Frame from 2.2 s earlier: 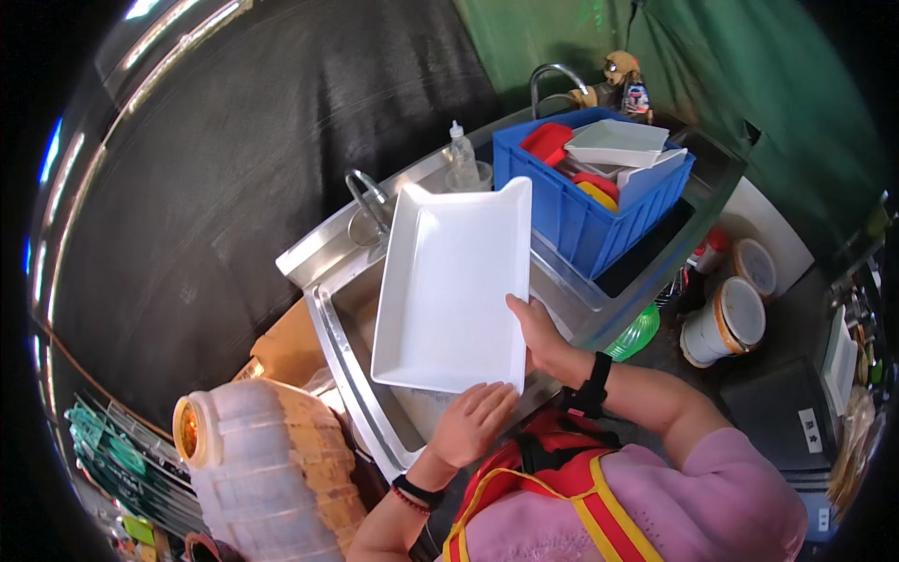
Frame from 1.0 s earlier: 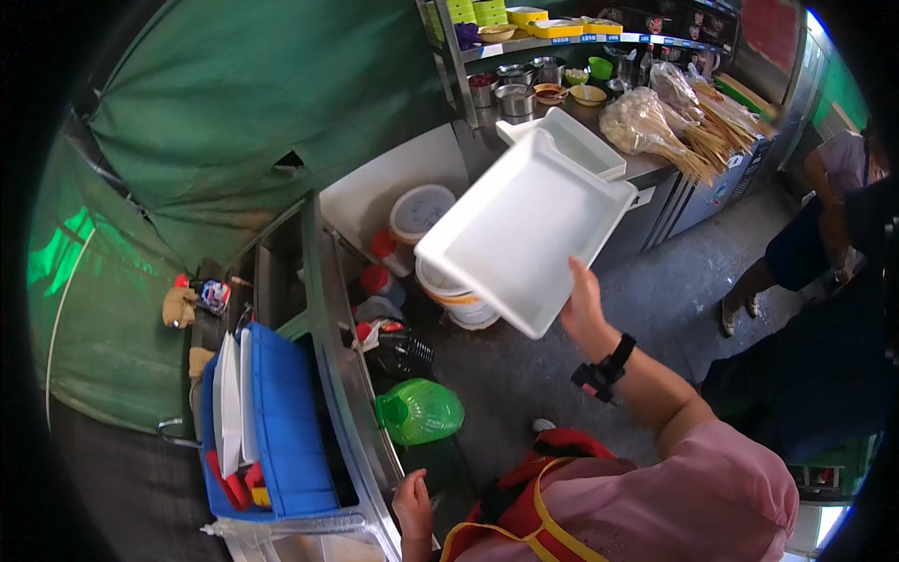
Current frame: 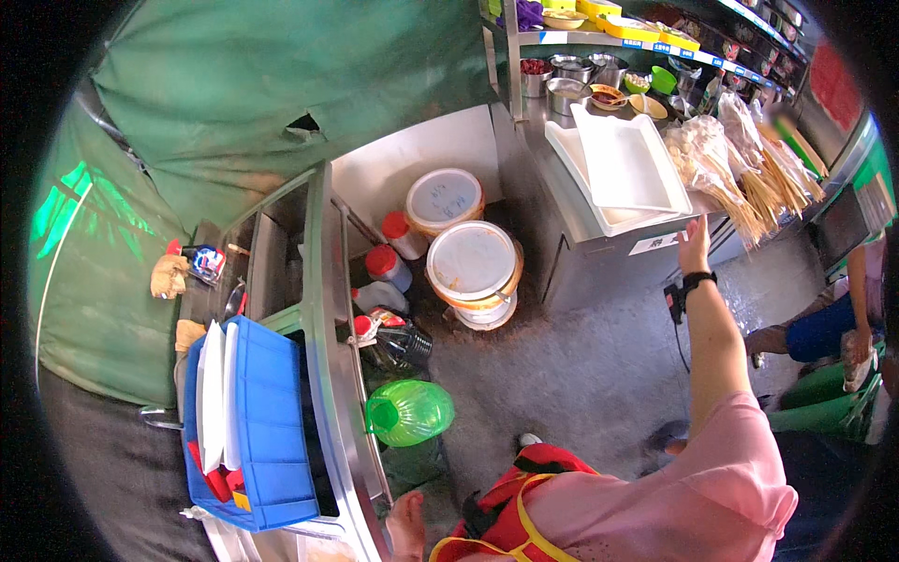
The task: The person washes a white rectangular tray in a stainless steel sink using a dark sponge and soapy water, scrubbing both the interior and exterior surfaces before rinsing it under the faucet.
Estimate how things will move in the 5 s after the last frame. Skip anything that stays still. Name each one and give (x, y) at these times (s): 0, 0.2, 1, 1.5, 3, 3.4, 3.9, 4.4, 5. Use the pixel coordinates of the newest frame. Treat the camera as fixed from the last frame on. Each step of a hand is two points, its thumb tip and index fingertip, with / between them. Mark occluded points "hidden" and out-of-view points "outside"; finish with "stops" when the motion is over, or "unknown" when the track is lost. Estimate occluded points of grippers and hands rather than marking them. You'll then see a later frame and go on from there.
white rectangular tray: (329, 554) (329, 554) (329, 554) (329, 554) (334, 551) outside outside outside outside
dark brown scouring sponge: outside outside outside (357, 560) hidden outside outside outside (332, 561)
left hand: (414, 498)/(415, 496) (405, 506)/(408, 504) outside outside outside outside outside outside outside
right hand: (702, 224)/(692, 223) (613, 304)/(610, 309) outside outside outside outside outside outside outside/(333, 558)

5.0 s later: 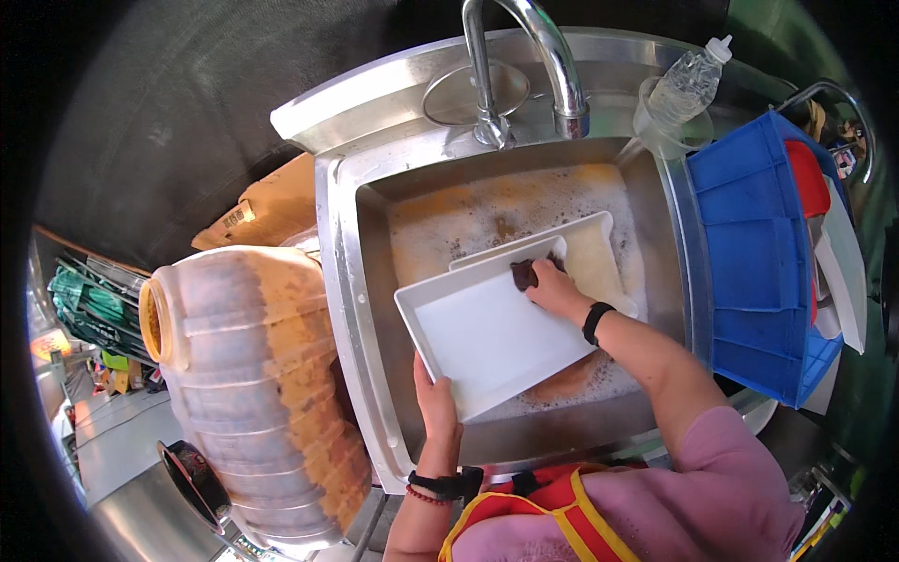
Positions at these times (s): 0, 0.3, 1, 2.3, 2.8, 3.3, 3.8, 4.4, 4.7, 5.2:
white rectangular tray: (494, 330) (496, 335) (500, 335) (498, 338) (493, 337) (491, 331) (465, 318) (455, 312) (462, 321) (456, 331)
dark brown scouring sponge: (531, 273) (513, 221) (470, 288) (471, 304) (465, 379) (429, 314) (465, 371) (477, 386) (509, 344) (508, 302)
left hand: (449, 385)/(427, 350) (448, 394)/(424, 360) (464, 394)/(438, 361) (452, 391)/(428, 365) (411, 380)/(422, 361) (437, 377)/(422, 356) (423, 382)/(395, 357) (423, 381)/(398, 363) (437, 389)/(414, 371) (434, 405)/(406, 384)
right hand: (527, 283)/(533, 269) (524, 204)/(525, 191) (469, 322)/(458, 308) (463, 327)/(447, 315) (457, 406)/(443, 401) (423, 339)/(415, 325) (460, 417)/(449, 408) (460, 424)/(454, 415) (505, 371)/(496, 366) (505, 310)/(503, 297)

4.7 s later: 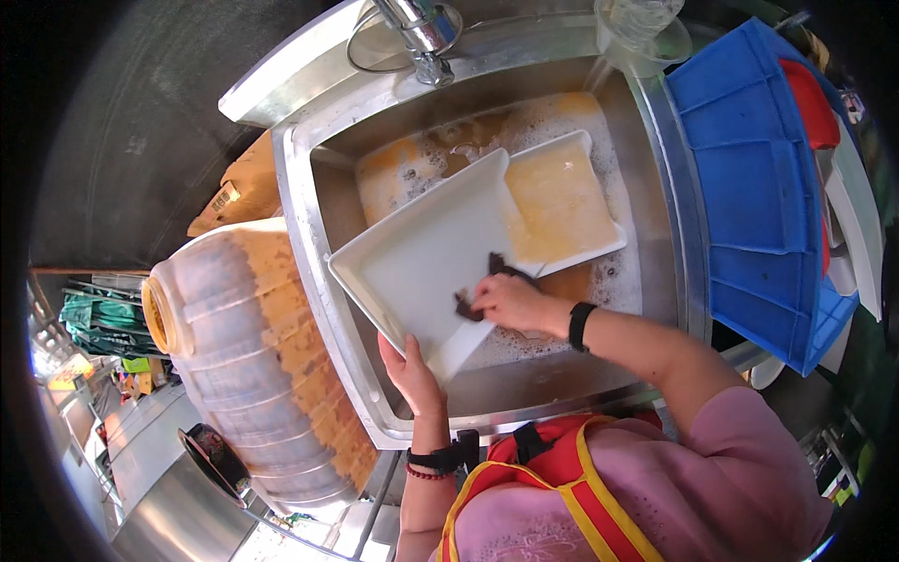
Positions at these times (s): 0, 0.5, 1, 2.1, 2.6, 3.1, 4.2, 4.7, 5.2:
white rectangular tray: (433, 264) (428, 275) (424, 278) (425, 286) (424, 282) (412, 283) (461, 275) (474, 297) (460, 318)
dark brown scouring sponge: (489, 285) (488, 241) (457, 274) (489, 221) (507, 199) (533, 236) (594, 215) (550, 201) (507, 234)
left hand: (410, 336)/(388, 320) (410, 354)/(383, 334) (410, 364)/(381, 343) (410, 373)/(383, 349) (412, 372)/(380, 344) (401, 370)/(369, 344) (406, 364)/(401, 356) (422, 368)/(425, 358) (406, 374)/(394, 353)
right hand: (486, 313)/(477, 309) (485, 249)/(483, 236) (452, 289)/(438, 277) (488, 212)/(481, 203) (471, 203)/(462, 189) (508, 265)/(498, 256) (577, 227)/(562, 215) (519, 237)/(498, 172) (513, 251)/(508, 213)

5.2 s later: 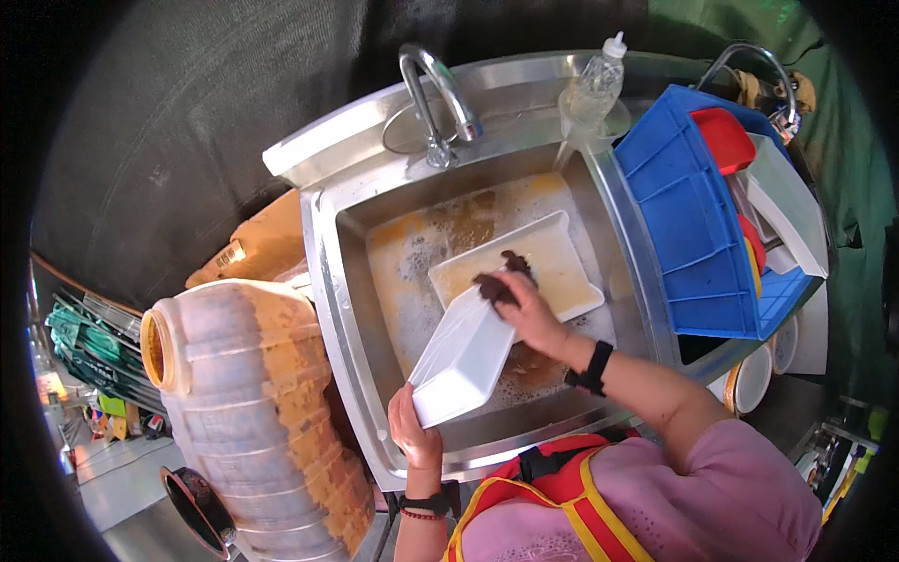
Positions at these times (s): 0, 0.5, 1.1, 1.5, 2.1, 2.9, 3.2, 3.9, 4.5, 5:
white rectangular tray: (464, 354) (458, 362) (445, 346) (444, 350) (440, 346) (432, 347) (436, 339) (470, 364) (467, 359) (457, 331)
dark brown scouring sponge: (500, 282) (525, 261) (496, 344) (422, 349) (493, 289) (495, 278) (531, 272) (449, 336) (492, 241) (538, 242)
left hand: (415, 407)/(406, 384) (395, 385)/(368, 361) (404, 370)/(427, 339) (411, 375)/(427, 345) (393, 380)/(409, 366) (359, 368)/(369, 353) (375, 367)/(389, 350) (424, 372)/(439, 388) (350, 409)/(379, 401) (336, 410)/(352, 402)
right hand: (506, 296)/(500, 265) (542, 300)/(525, 279) (524, 373)/(495, 348) (439, 377)/(410, 359) (494, 321)/(489, 300) (529, 305)/(513, 296) (538, 289)/(531, 274) (453, 328)/(462, 319) (485, 236)/(481, 230) (526, 232)/(518, 221)

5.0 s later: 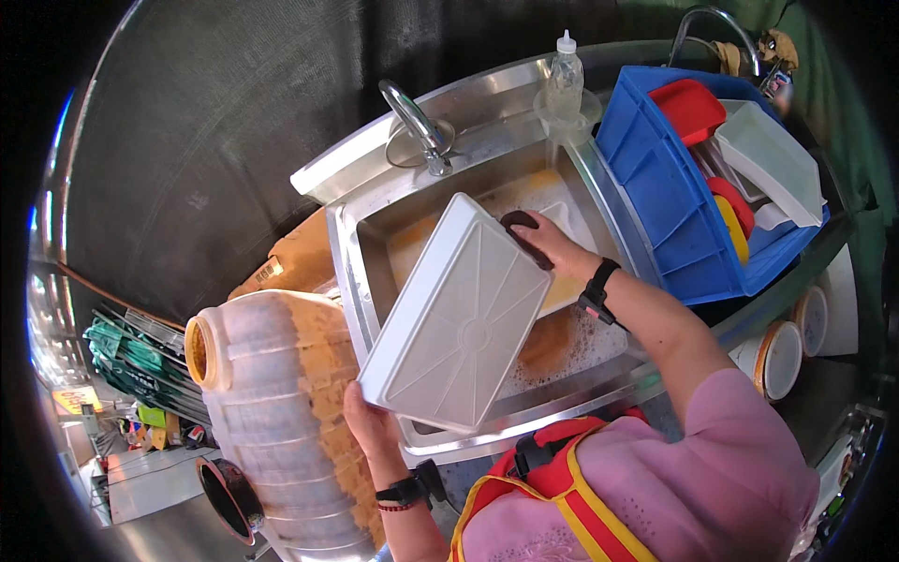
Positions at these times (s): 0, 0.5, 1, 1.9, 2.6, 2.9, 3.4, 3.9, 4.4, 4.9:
white rectangular tray: (461, 316) (460, 345) (439, 328) (435, 325) (453, 273) (445, 295) (460, 328) (528, 397) (783, 401) (816, 515)
dark brown scouring sponge: (525, 235) (486, 238) (472, 236) (488, 229) (520, 262) (542, 303) (490, 267) (507, 289) (524, 310) (524, 310)
left hand: (356, 383)/(370, 378) (395, 325)/(406, 333) (392, 288)/(410, 295) (373, 295)/(403, 314) (327, 327)/(354, 320) (312, 350)/(334, 338) (326, 352)/(353, 334) (530, 412)/(497, 413) (606, 486)/(617, 488) (706, 456)/(711, 454)
right hand: (512, 226)/(508, 219) (470, 262)/(463, 228) (461, 249)/(460, 225) (489, 254)/(470, 233) (525, 267)/(525, 262) (540, 305)/(536, 304) (503, 288)/(485, 267) (546, 387)/(522, 405) (731, 489)/(745, 450) (781, 533)/(786, 527)

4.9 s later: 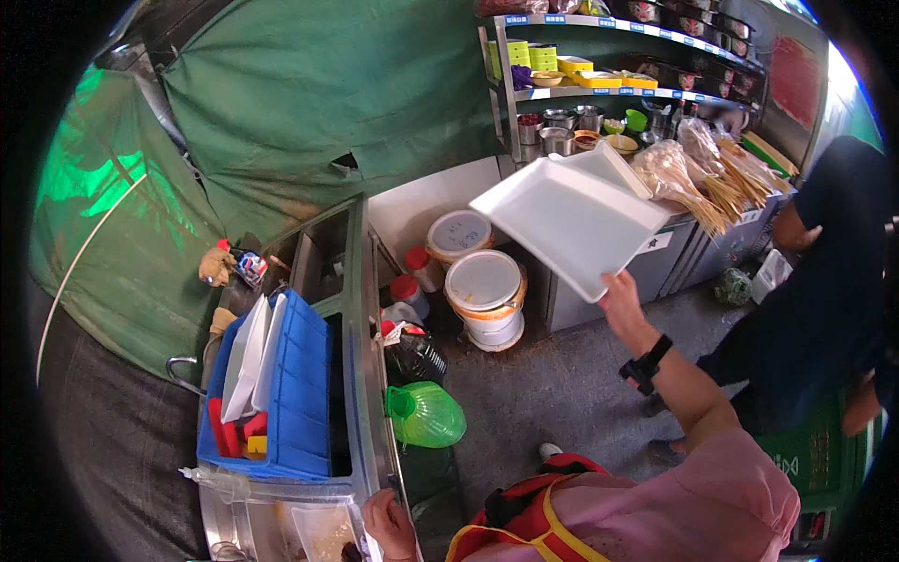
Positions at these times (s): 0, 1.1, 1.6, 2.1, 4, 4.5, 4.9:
white rectangular tray: (569, 225) (541, 206) hidden hidden hidden hidden hidden
white rectangular tray: (326, 532) (326, 532) (326, 532) (326, 532) outside outside outside
dark brown scouring sponge: (350, 552) (350, 552) (350, 552) outside outside (335, 546) outside
left hand: (390, 504)/(391, 498) (375, 561)/(373, 557) outside outside outside outside outside
right hand: (608, 271)/(603, 261) (444, 459)/(446, 462) outside outside outside (348, 550)/(342, 550) outside

